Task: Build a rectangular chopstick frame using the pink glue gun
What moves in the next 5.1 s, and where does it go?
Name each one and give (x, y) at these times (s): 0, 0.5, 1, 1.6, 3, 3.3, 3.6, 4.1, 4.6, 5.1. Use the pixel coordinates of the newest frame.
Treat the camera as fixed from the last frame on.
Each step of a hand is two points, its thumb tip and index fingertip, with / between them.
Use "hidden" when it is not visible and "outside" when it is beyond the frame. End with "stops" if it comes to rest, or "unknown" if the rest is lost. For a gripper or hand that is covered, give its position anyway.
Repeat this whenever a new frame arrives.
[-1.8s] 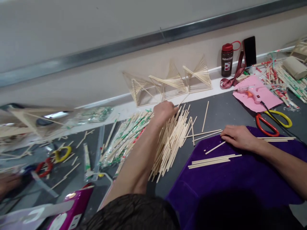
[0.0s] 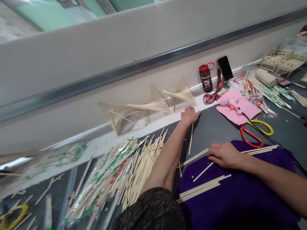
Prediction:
purple cloth: (235, 190) (235, 190) (235, 190) (224, 204) (231, 202) (228, 199) stops
single wooden chopstick: (204, 171) (204, 171) (216, 167) (220, 179) (220, 179) (220, 179) (220, 179) (214, 166) (227, 154) (227, 154)
few long wooden chopsticks: (260, 150) (260, 150) (260, 150) (260, 150) (260, 150) (260, 150) (260, 150) (251, 152) (242, 155) (225, 126)
left hand: (200, 111)/(195, 110) (203, 109)/(196, 107) (217, 127)/(214, 112) (262, 212)/(252, 188) (204, 228)/(190, 204) (201, 224)/(189, 202) (187, 221)/(180, 203) (185, 204)/(182, 194) stops
right hand: (209, 158)/(209, 158) (208, 157)/(209, 157) (214, 142)/(213, 146) (162, 164)/(166, 168) (200, 217)/(194, 206) (199, 213)/(193, 203) (218, 181)/(214, 176) (217, 149)/(218, 148) (236, 150)/(234, 144) (219, 125)/(215, 120)

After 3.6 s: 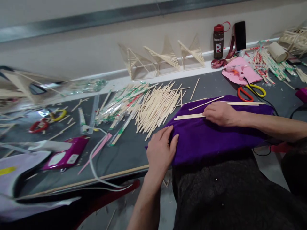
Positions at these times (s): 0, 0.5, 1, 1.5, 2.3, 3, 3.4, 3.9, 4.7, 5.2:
single wooden chopstick: (207, 103) (205, 103) (219, 89) stops
few long wooden chopsticks: (241, 103) (235, 103) (229, 102) (221, 76) (217, 80) hidden hidden hidden hidden hidden
small bunch of wooden chopsticks: (194, 116) (194, 116) (194, 116) (194, 116) (191, 118) (210, 81) (211, 82) (191, 95) (197, 95) (197, 95)
left hand: (176, 134)/(173, 127) (177, 126)/(175, 124) (177, 125)/(176, 125) (176, 126)/(175, 124) (177, 126)/(177, 125) (177, 126)/(177, 126) (177, 126)/(177, 126) (176, 126)/(177, 126) (170, 127)/(171, 127) (179, 129)/(178, 126)
right hand: (206, 117)/(204, 116) (211, 101)/(212, 103) (226, 103)/(226, 101) (217, 79)/(215, 77) (200, 115)/(198, 115) (211, 86)/(213, 77) (210, 82)/(214, 78) (188, 91)/(187, 89) (210, 103)/(211, 98) (218, 108)/(216, 107)

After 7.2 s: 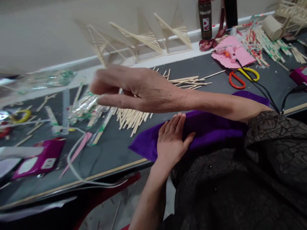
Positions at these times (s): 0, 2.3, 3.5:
purple cloth: (204, 133) (212, 135) (212, 135)
right hand: (98, 99)/(108, 101) (141, 120)/(146, 119) (204, 78)/(201, 81)

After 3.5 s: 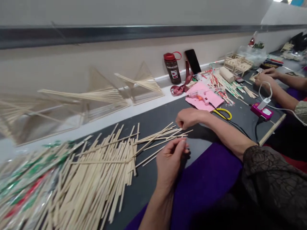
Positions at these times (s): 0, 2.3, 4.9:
small bunch of wooden chopsticks: (158, 137) (147, 165) hidden
single wooden chopstick: (177, 136) (176, 131) (116, 131)
left hand: (186, 141)/(186, 141) (192, 142)/(194, 146) (152, 141)/(157, 151)
right hand: (185, 127)/(182, 129) (158, 163)/(155, 160) (92, 199)/(95, 181)

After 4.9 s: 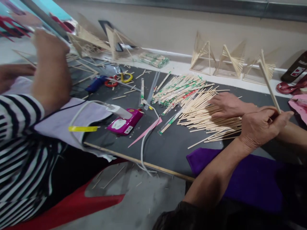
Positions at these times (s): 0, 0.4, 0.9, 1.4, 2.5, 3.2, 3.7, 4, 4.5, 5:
single wooden chopstick: (270, 89) (266, 93) (265, 95) (271, 94) hidden hidden hidden hidden hidden hidden
bundle of long wooden chopsticks: (213, 112) (203, 114) (201, 114) (201, 114) (302, 61) (306, 113) (293, 122) (292, 119) (278, 119) (291, 124)
left hand: (289, 114)/(281, 123) (293, 115)/(281, 125) (293, 116)/(283, 126) (300, 118)/(286, 127) (239, 109)/(249, 113) (299, 141)/(291, 114) (287, 130)/(286, 124) (287, 129)/(280, 128) (276, 123)/(275, 119) (288, 139)/(283, 136)
right hand: (211, 116)/(212, 108) (188, 125)/(188, 119) (184, 128)/(188, 120) (184, 122)/(189, 117) outside outside (296, 117)/(297, 96) (301, 113)/(301, 92) (280, 118)/(283, 99) (298, 130)/(287, 114)

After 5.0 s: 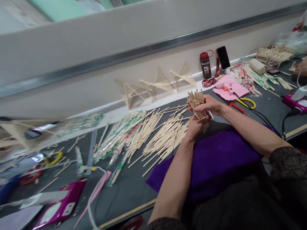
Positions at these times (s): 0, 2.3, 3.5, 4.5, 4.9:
bundle of long wooden chopsticks: (200, 109) (201, 109) (203, 104) (216, 68) (212, 71)
bundle of short wooden sticks: hidden hidden (199, 118) (209, 122) (213, 123)
right hand: (194, 112)/(189, 105) (194, 115)/(190, 110) (195, 85)/(201, 90) (224, 39)/(224, 48) (217, 45)/(222, 53)

